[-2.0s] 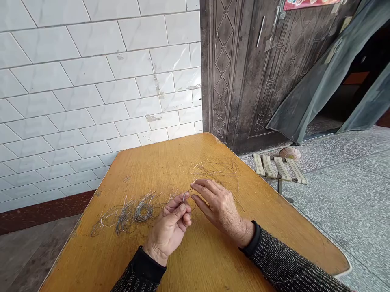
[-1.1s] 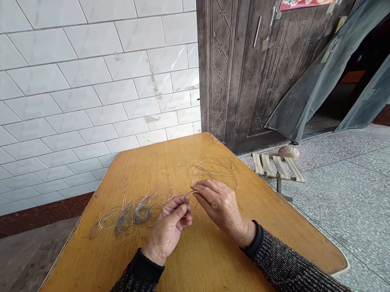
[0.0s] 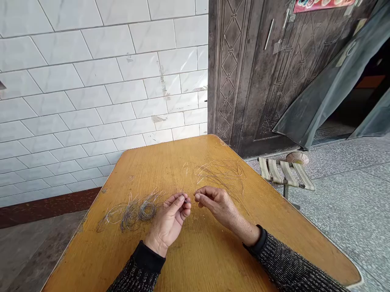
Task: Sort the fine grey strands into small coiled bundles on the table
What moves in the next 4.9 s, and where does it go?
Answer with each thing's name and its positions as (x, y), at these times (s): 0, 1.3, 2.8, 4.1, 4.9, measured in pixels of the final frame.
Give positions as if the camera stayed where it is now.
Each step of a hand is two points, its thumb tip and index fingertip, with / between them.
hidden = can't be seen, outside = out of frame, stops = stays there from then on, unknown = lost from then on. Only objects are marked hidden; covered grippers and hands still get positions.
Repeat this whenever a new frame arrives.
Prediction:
small coil of fine strands: (191, 199) (193, 195) (190, 198) (197, 214) hidden
left hand: (186, 199)/(186, 197) (190, 201)/(189, 201) (182, 195)/(181, 192) (194, 210)/(201, 209) (226, 262)/(241, 265)
right hand: (196, 193)/(195, 200) (207, 185)/(209, 189) (198, 194)/(204, 203) (241, 170)/(241, 177) (241, 181)/(238, 178)

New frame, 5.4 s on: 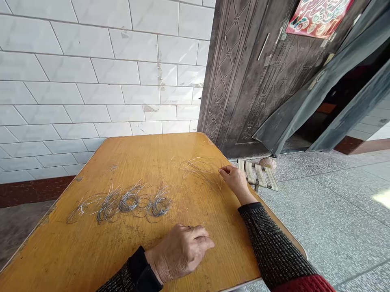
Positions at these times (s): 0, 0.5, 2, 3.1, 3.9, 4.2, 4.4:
small coil of fine strands: hidden hidden (199, 225) (169, 187) (176, 192) stops
long fine strand: hidden (210, 172) (213, 167) (194, 169) (185, 184) stops
left hand: (205, 248)/(218, 252) (205, 247)/(214, 249) (196, 222)/(205, 229) (174, 193)/(174, 192) stops
right hand: (221, 171)/(221, 172) (211, 173)/(209, 176) (220, 161)/(216, 159) (196, 175)/(195, 178) (192, 180)/(189, 188) (191, 181)/(190, 189) (190, 183)/(187, 182)

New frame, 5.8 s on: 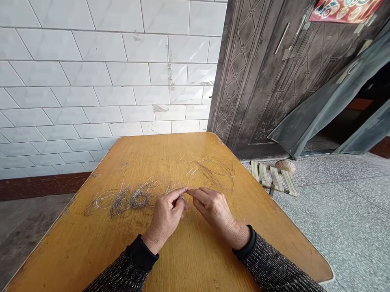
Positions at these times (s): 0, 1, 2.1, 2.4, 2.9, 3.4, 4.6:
small coil of fine strands: (186, 197) (188, 200) (191, 208) (190, 205) (193, 207) (190, 203) (190, 202)
long fine strand: (188, 191) (189, 196) (190, 199) (188, 189) (193, 200) (190, 198) (189, 197)
left hand: (182, 198)/(190, 190) (182, 203)/(191, 205) (188, 209)/(189, 219) (188, 206)/(191, 217) (192, 205)/(193, 213) (189, 202)/(190, 200) (189, 201)/(190, 205)
right hand: (197, 195)/(187, 194) (195, 198)/(189, 197) (191, 196)/(191, 183) (192, 195)/(197, 182) (191, 197)/(194, 198) (192, 202)/(190, 191) (195, 197)/(187, 201)

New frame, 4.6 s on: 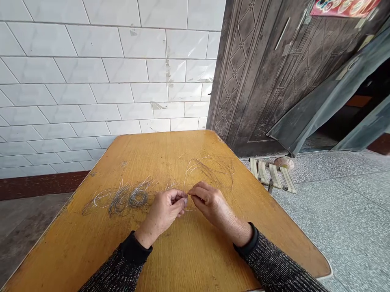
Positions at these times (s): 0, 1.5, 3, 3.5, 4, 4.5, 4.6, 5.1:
small coil of fine strands: (188, 200) (183, 196) (189, 197) (186, 192) (181, 188) (181, 188) (182, 188) (182, 191)
long fine strand: (188, 195) (183, 194) (193, 190) (190, 186) (187, 180) (187, 180) (188, 180) (183, 191)
left hand: (187, 199)/(189, 203) (182, 192)/(181, 191) (186, 196)/(185, 196) (184, 193)/(183, 191) (180, 189)/(177, 187) stops
right hand: (194, 195)/(186, 199) (188, 198)/(187, 196) (203, 185)/(200, 184) (202, 186)/(198, 186) (202, 185)/(199, 186) (202, 184)/(200, 188) (202, 181)/(201, 179) (185, 199)/(186, 194)

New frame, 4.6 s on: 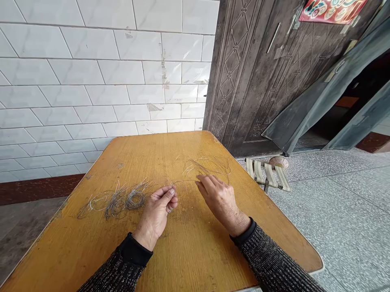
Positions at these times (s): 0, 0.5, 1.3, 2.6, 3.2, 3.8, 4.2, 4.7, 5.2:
long fine strand: (185, 181) (180, 191) (181, 194) (181, 193) (180, 192) (178, 192) (183, 189) (182, 190) (181, 194)
left hand: (177, 190)/(175, 189) (176, 190)/(175, 189) (179, 193)/(177, 194) (175, 189)/(175, 191) (175, 189)/(175, 193) (175, 188)/(174, 192) (178, 190)/(176, 190) (177, 189)/(178, 195) (177, 191)/(175, 198)
right hand: (199, 182)/(198, 179) (182, 199)/(183, 195) (183, 197)/(186, 198) (186, 201)/(187, 203) (181, 200)/(183, 200) (181, 196)/(185, 202) (185, 193)/(187, 201) (184, 195)/(187, 203) (181, 200)/(185, 208)

